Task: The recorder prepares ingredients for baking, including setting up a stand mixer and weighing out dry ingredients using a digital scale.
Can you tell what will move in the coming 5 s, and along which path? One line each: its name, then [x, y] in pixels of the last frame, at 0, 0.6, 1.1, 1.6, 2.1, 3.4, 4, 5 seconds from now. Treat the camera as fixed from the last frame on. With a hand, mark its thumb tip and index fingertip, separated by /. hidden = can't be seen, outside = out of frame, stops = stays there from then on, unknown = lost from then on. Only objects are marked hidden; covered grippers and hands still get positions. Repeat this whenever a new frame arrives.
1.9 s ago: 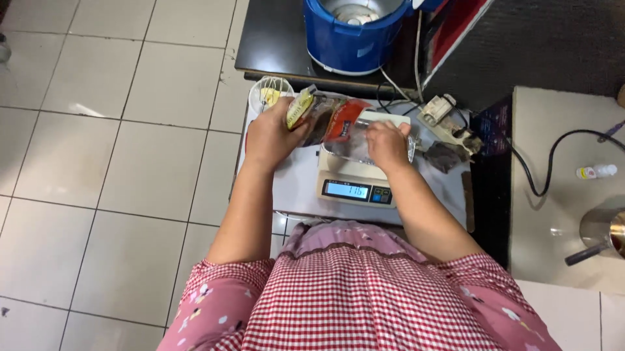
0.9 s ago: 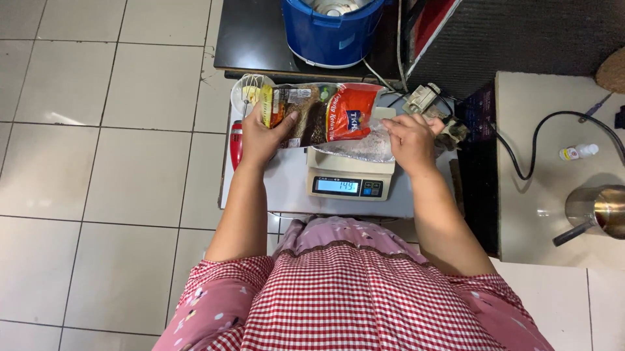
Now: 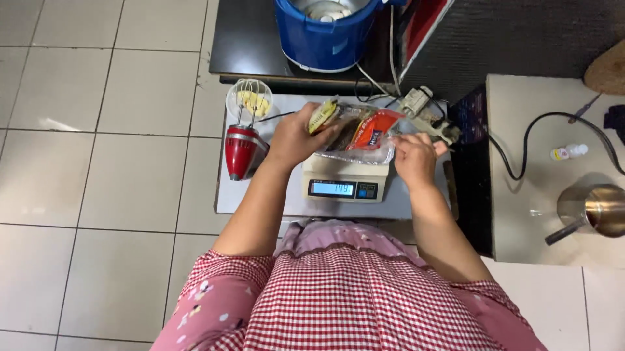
orange and brown flour bag: [353, 129] [335, 122] [296, 110] [293, 109] [310, 119] [316, 155] [282, 191] [372, 217]
left hand: [336, 132]/[323, 113] [312, 121]/[300, 109] [270, 115]/[262, 106] [267, 115]/[260, 106] [283, 135]/[296, 130] [291, 165]/[311, 164] [263, 201]/[245, 190] [339, 236]/[341, 232]
right hand: [399, 148]/[391, 144] [391, 143]/[383, 143] [374, 117]/[365, 114] [375, 116]/[363, 111] [345, 85]/[337, 83] [362, 141]/[359, 138] [300, 200]/[298, 198] [368, 254]/[377, 250]

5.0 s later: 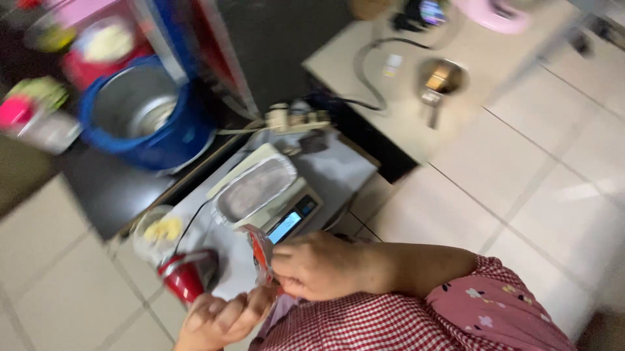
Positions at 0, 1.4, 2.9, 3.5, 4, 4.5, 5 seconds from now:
orange and brown flour bag: [260, 258] outside [136, 261] outside outside outside outside
clear jar with pink lid: [41, 125] [41, 125] [41, 125] [41, 125] [41, 125] [41, 125] outside
right hand: [281, 288]/[282, 277] outside [112, 299]/[85, 304] outside outside outside outside

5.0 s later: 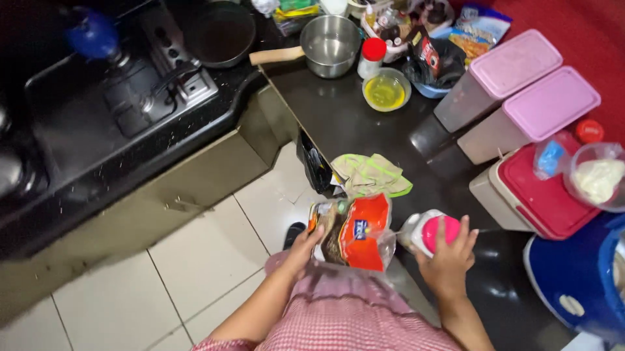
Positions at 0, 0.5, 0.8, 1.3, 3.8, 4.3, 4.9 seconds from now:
orange and brown flour bag: [352, 232] [330, 174] [336, 169] [357, 191] outside outside outside
clear jar with pink lid: [428, 234] [458, 226] [486, 206] stops
left hand: [320, 227]/[324, 224] [305, 164]/[312, 170] [308, 156]/[314, 164] [331, 168]/[334, 178] outside outside outside
right hand: [410, 249]/[438, 219] [438, 224]/[483, 210] [396, 201]/[408, 192] [377, 216]/[382, 223] outside outside outside

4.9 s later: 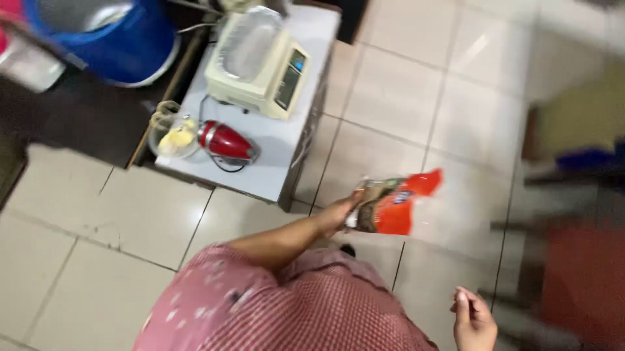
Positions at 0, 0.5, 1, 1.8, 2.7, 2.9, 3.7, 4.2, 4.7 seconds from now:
orange and brown flour bag: [393, 205] [314, 186] [168, 230] outside outside [33, 53] [265, 249] [419, 267] [483, 138]
clear jar with pink lid: [25, 60] [25, 60] [25, 60] [25, 60] outside outside [148, 242] [313, 228] [395, 159]
left hand: [356, 200]/[368, 209] [302, 204]/[317, 194] [161, 246]/[183, 232] outside outside/[1, 71] [11, 50]/[41, 75] [230, 233]/[228, 248] [373, 231]/[369, 247] [424, 150]/[425, 166]
right hand: [464, 301]/[460, 297] [406, 146]/[401, 143] [248, 180]/[239, 173] [28, 91]/[23, 80] outside outside [118, 255]/[131, 224] [306, 235]/[321, 209] [403, 158]/[418, 119]

